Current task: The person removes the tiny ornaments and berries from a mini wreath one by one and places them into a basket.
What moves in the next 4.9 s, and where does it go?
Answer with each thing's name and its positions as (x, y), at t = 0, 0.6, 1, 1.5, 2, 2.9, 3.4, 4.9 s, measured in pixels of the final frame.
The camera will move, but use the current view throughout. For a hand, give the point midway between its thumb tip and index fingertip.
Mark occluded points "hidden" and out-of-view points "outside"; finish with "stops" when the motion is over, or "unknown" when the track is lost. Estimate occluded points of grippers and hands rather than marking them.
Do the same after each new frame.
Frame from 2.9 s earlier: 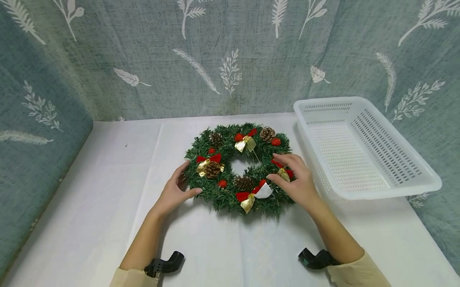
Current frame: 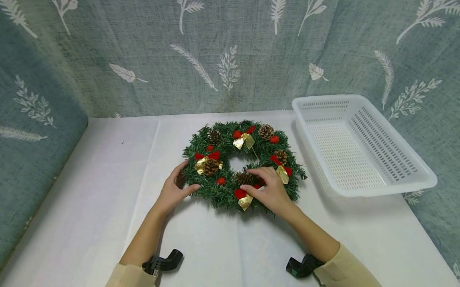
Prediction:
brown pine cone: (245, 179) (247, 176) (250, 172) (257, 168) (267, 161) (299, 143) (314, 138) (367, 133)
right hand: (238, 180) (240, 178) (243, 175) (250, 170) (259, 163) (291, 146) (307, 140) (360, 132)

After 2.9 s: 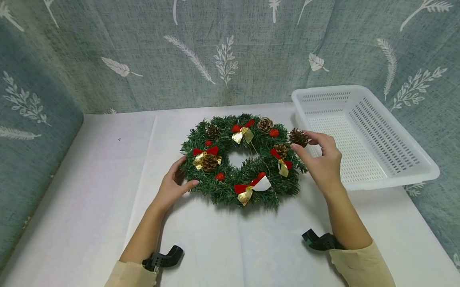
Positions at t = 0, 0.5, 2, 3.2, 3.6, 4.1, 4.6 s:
brown pine cone: (299, 138) (315, 132) (369, 126) (341, 169) stops
right hand: (291, 140) (307, 135) (361, 125) (361, 126) (360, 125) (351, 126) (339, 126)

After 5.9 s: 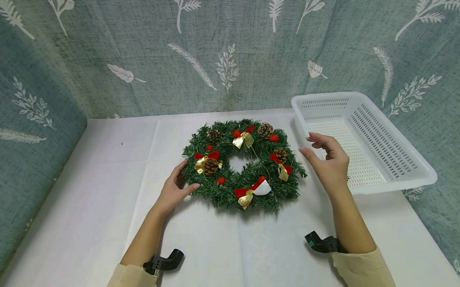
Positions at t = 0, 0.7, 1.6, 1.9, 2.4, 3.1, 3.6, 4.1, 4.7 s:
right hand: (299, 142) (280, 152) (261, 167) (257, 172) (254, 177) (254, 181) (256, 182) (257, 182) (256, 176)

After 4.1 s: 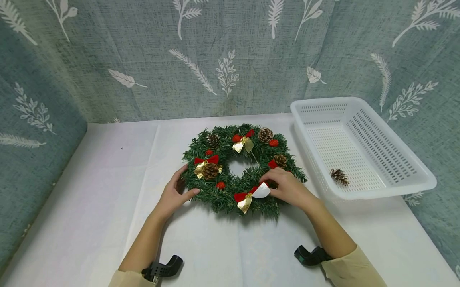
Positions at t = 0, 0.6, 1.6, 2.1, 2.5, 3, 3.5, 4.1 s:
red berry ornament: (265, 183) (267, 180) (273, 173) (277, 172) (283, 169) (299, 161) (320, 153) (340, 148)
right hand: (257, 186) (256, 181) (263, 177) (267, 175) (274, 172) (287, 164) (306, 155) (327, 148)

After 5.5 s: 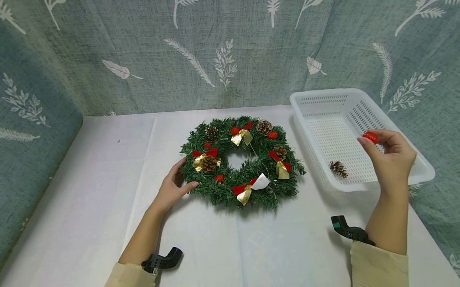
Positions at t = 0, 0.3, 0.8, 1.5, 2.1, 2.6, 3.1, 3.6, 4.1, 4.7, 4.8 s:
red berry ornament: (370, 138) (370, 137) (371, 139) (366, 143) (369, 159) stops
right hand: (357, 135) (357, 135) (357, 136) (358, 134) (357, 134) (353, 133) (345, 133) (335, 134) (313, 137) (284, 145) (282, 145)

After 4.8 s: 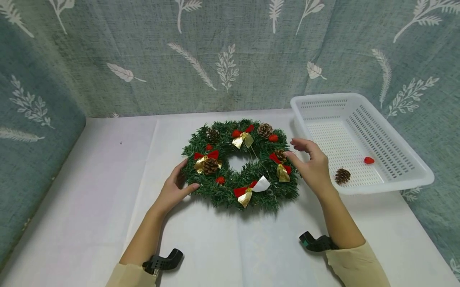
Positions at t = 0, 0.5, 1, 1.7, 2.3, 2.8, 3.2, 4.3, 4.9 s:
gold-tipped pine cone: (280, 155) (280, 155) (282, 157) (282, 157) (282, 157) (282, 156) (284, 155) (293, 150) (301, 146)
right hand: (282, 148) (275, 153) (274, 155) (273, 157) (271, 157) (273, 154) (274, 153) (285, 148) (294, 144)

